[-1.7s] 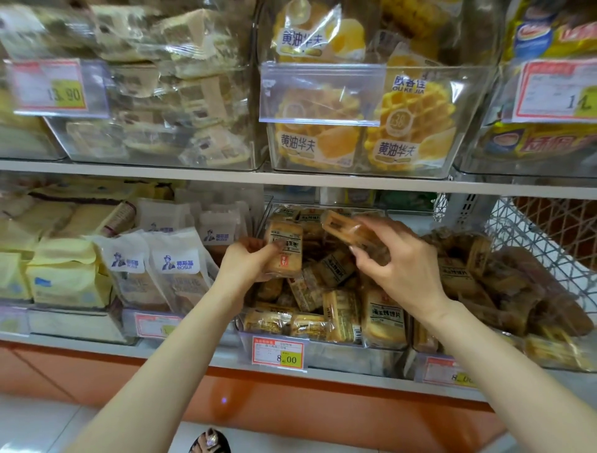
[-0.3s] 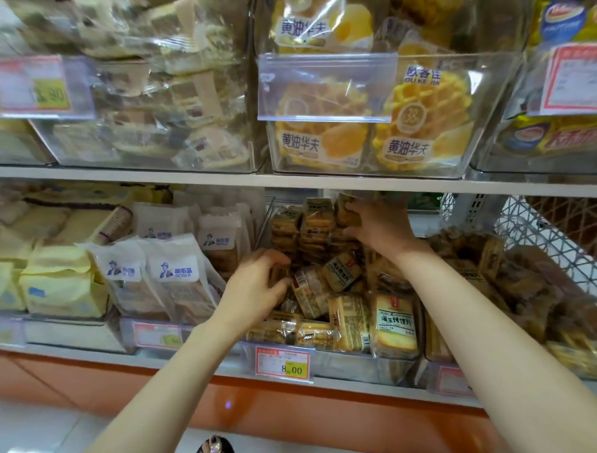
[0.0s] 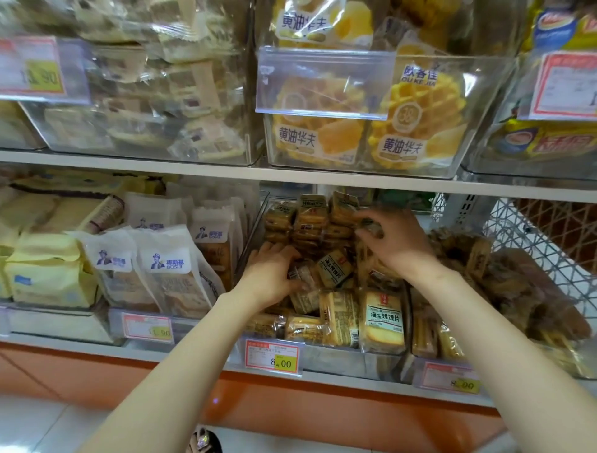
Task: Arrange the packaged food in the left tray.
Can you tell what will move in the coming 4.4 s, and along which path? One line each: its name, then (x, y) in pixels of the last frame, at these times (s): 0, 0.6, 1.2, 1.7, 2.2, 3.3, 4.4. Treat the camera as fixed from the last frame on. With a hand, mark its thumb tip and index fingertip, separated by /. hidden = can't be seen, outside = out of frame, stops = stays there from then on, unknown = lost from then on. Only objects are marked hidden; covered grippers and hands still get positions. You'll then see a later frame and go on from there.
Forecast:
clear-wrapped toasted bun slice packet: (268, 274) (264, 287) stops
clear-wrapped toasted bun slice packet: (304, 288) (302, 240) (317, 256) (306, 247) (275, 260) (292, 254) (355, 272)
clear-wrapped toasted bun slice packet: (335, 267) (335, 267) (335, 267) (330, 270) (326, 271) (323, 268) (371, 302)
left hand: (309, 283)/(301, 251) (291, 237)/(281, 214) (303, 262)/(300, 241) (294, 239)/(291, 223) (283, 242)/(269, 230) (298, 240)/(289, 230) (290, 248)/(286, 232)
right hand: (356, 227)/(351, 212) (328, 256)/(327, 227) (346, 253)/(323, 224) (313, 273)/(318, 230) (339, 258)/(312, 243) (320, 254)/(317, 228) (361, 310)/(356, 235)

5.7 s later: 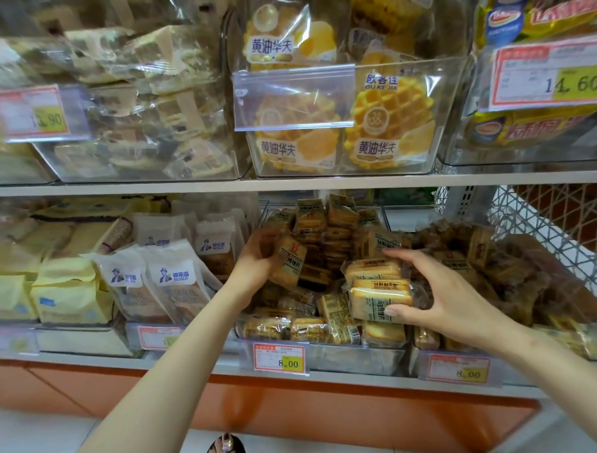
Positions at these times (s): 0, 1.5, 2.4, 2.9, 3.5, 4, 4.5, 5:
clear-wrapped toasted bun slice packet: (287, 262) (281, 244) (283, 264) (282, 272) (279, 274) (281, 277) (280, 277) hidden
left hand: (285, 250)/(281, 229) (277, 236)/(271, 224) (287, 286)/(292, 257) (281, 256)/(290, 247) (269, 279)/(289, 250) (272, 284)/(289, 250) (281, 289)/(296, 250) (299, 303)/(304, 284)

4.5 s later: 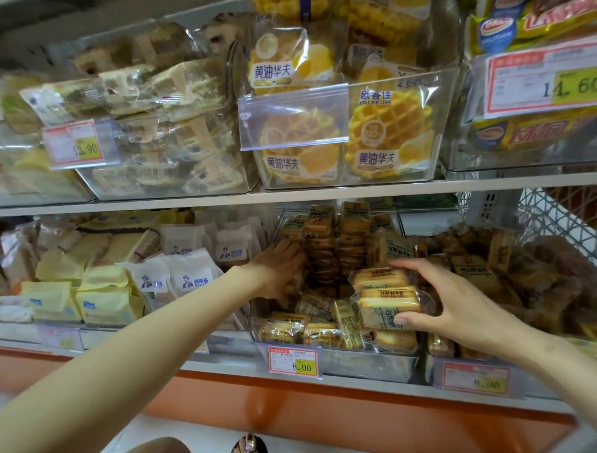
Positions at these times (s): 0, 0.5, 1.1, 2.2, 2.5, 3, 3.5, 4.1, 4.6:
clear-wrapped toasted bun slice packet: (315, 305) (318, 306) (317, 257) (294, 240) (297, 254) (290, 275) (296, 259) (294, 269) (299, 269)
left hand: (296, 294)/(310, 256) (313, 308)/(319, 289) (317, 263)/(315, 249) (298, 241)/(294, 232) (293, 260)/(296, 238) (278, 272)/(295, 249) (299, 280)/(296, 234) (284, 275)/(299, 251) (302, 292)/(294, 255)

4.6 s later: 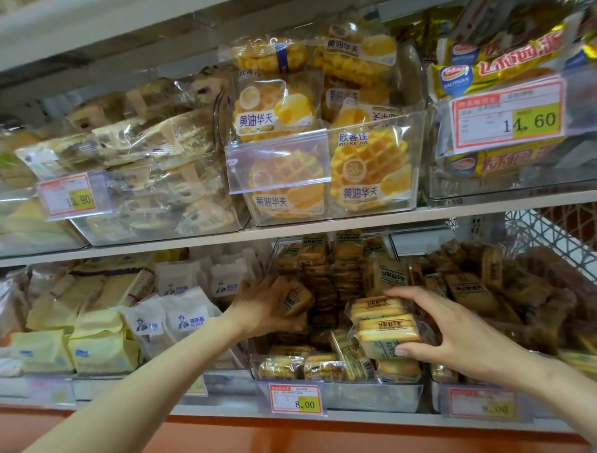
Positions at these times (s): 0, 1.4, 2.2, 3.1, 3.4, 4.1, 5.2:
clear-wrapped toasted bun slice packet: (378, 309) (378, 311) (376, 311) (376, 310) (370, 291) (343, 299) (319, 300)
clear-wrapped toasted bun slice packet: (388, 336) (388, 337) (384, 337) (386, 336) (363, 320) (325, 294) (259, 277)
clear-wrapped toasted bun slice packet: (296, 300) (317, 306) (322, 315) (321, 314) hidden hidden hidden
left hand: (300, 323)/(290, 285) (316, 325)/(315, 293) (315, 327)/(326, 299) (310, 306)/(309, 280) (328, 304)/(331, 280) (325, 312)/(310, 285) (261, 290)/(243, 266)
right hand: (393, 350)/(383, 292) (396, 356)/(384, 293) (394, 360)/(378, 293) (390, 355)/(379, 290) (368, 318)/(374, 273) (328, 323)/(331, 257) (319, 317)/(312, 285)

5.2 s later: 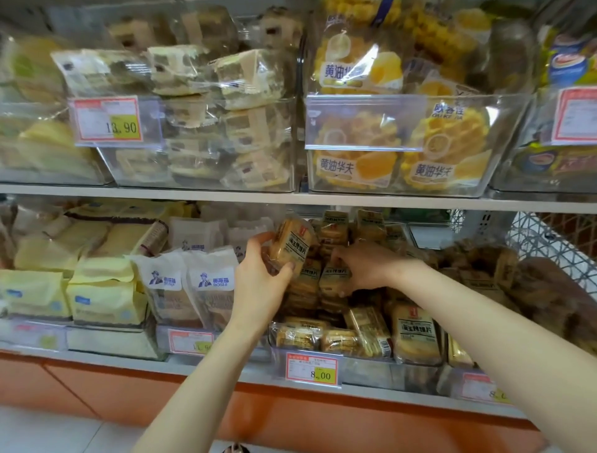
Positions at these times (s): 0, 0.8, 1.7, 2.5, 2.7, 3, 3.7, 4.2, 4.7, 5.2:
clear-wrapped toasted bun slice packet: (293, 246) (320, 269) (316, 261) stops
clear-wrapped toasted bun slice packet: (368, 332) (368, 332) (368, 332) (368, 332) (372, 332) (370, 307) (345, 274) (347, 276) (324, 244) (315, 255)
left hand: (293, 258)/(276, 232) (313, 268)/(305, 247) (334, 299)/(365, 286) (367, 311)/(352, 297) (364, 319)/(348, 303) (358, 297)/(349, 273) (339, 299)/(322, 251) (352, 304)/(324, 252) (288, 258)/(276, 241) (303, 264)/(295, 243)
right hand: (337, 294)/(330, 262) (423, 267)/(414, 258) (433, 287)/(421, 280) (433, 287)/(420, 281) (432, 287)/(420, 282) (426, 285)/(413, 277) (355, 285)/(346, 264) (354, 302)/(356, 272) (320, 264)/(328, 245) (367, 270)/(360, 238)

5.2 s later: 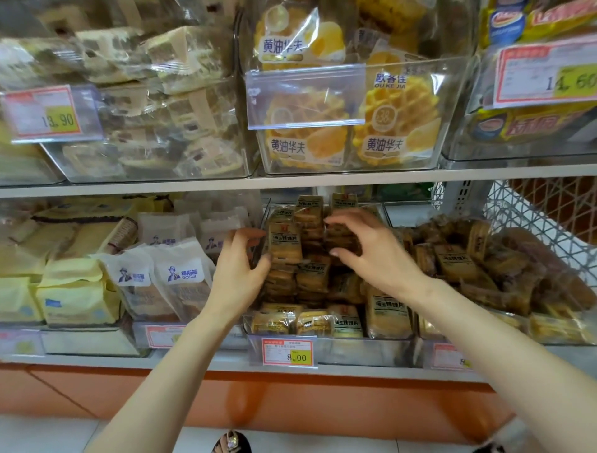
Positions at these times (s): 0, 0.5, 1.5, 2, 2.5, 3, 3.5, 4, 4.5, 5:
clear-wrapped toasted bun slice packet: (312, 275) (319, 275) (319, 264) hidden hidden hidden hidden (323, 268) stops
clear-wrapped toasted bun slice packet: (285, 240) (311, 217) (313, 208) stops
clear-wrapped toasted bun slice packet: (346, 288) (346, 288) (346, 288) (346, 288) (349, 285) (342, 285) (335, 255) (326, 230) (374, 244) (402, 234)
left hand: (272, 250)/(264, 230) (328, 264)/(333, 247) (303, 282)/(306, 255) (325, 281)/(342, 265) (353, 300)/(353, 265) (335, 299)/(347, 269) (331, 267)/(335, 229) (334, 252)/(331, 211) (361, 262)/(370, 207) (325, 285)/(326, 248)
right hand: (335, 251)/(327, 219) (393, 280)/(384, 243) (389, 275)/(380, 239) (388, 274)/(379, 238) (389, 272)/(381, 238) (389, 260)/(379, 229) (385, 257)/(375, 243) (378, 248)/(372, 222) (366, 256)/(371, 195) (396, 261)/(410, 205)

